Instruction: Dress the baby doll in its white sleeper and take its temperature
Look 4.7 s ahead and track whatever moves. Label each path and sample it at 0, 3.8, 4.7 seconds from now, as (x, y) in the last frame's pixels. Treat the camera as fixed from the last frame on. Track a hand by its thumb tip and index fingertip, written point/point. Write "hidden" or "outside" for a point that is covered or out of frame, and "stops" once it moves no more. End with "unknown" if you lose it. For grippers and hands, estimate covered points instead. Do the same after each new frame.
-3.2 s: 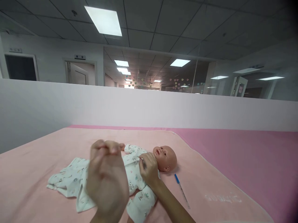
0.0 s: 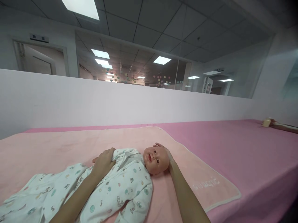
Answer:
white patterned baby sleeper: (100, 189) (100, 190) (91, 187)
baby doll: (153, 161) (152, 160) (146, 158)
left hand: (111, 161)/(116, 155) (112, 160)/(116, 153) (129, 164)/(130, 163)
right hand: (158, 145)/(155, 145) (160, 145)/(153, 146) (149, 152)/(148, 157)

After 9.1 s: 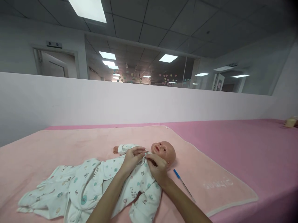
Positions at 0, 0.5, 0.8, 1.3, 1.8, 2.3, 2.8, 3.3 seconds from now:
left hand: (148, 154)/(146, 149) (146, 155)/(147, 152) (146, 161)/(148, 152) (145, 158)/(148, 153) (145, 156)/(148, 153) (142, 156)/(145, 149) (144, 156)/(147, 151) (143, 157)/(146, 157)
right hand: (150, 159)/(145, 157) (148, 158)/(145, 157) (148, 158)/(144, 157) (148, 157)/(145, 155) (148, 157)/(145, 156) (148, 157)/(144, 154) (149, 159)/(146, 151) (149, 160)/(146, 150)

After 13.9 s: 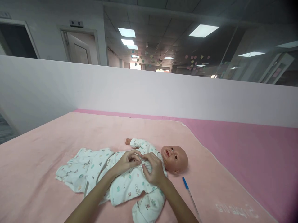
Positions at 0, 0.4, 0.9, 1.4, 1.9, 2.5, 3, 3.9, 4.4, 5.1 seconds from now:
left hand: (142, 162)/(142, 157) (138, 155)/(140, 154) (130, 175)/(132, 165) (128, 169)/(131, 166) (126, 170)/(131, 165) (124, 171)/(130, 163) (126, 169)/(129, 167) (128, 170)/(132, 168) (129, 171)/(132, 168) (125, 206)/(124, 181)
right hand: (144, 166)/(142, 160) (143, 164)/(140, 162) (134, 168)/(133, 167) (135, 166)/(135, 169) (135, 166)/(134, 168) (135, 166)/(134, 168) (135, 166)/(134, 168) (136, 166)/(135, 168) (136, 166)/(135, 168) (187, 206)/(191, 199)

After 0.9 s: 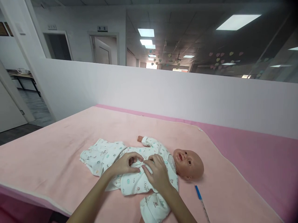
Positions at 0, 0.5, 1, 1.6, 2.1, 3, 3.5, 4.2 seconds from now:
left hand: (140, 171)/(143, 162) (139, 165)/(142, 163) (137, 166)/(142, 162) (135, 166)/(141, 159) (137, 164)/(140, 163) (139, 166)/(143, 165) (140, 167)/(143, 165) (136, 199)/(136, 175)
right hand: (145, 166)/(143, 164) (146, 164)/(145, 166) (146, 164)/(145, 166) (146, 164)/(145, 166) (146, 164)/(145, 165) (147, 164)/(145, 165) (147, 164)/(145, 165) (200, 218)/(205, 212)

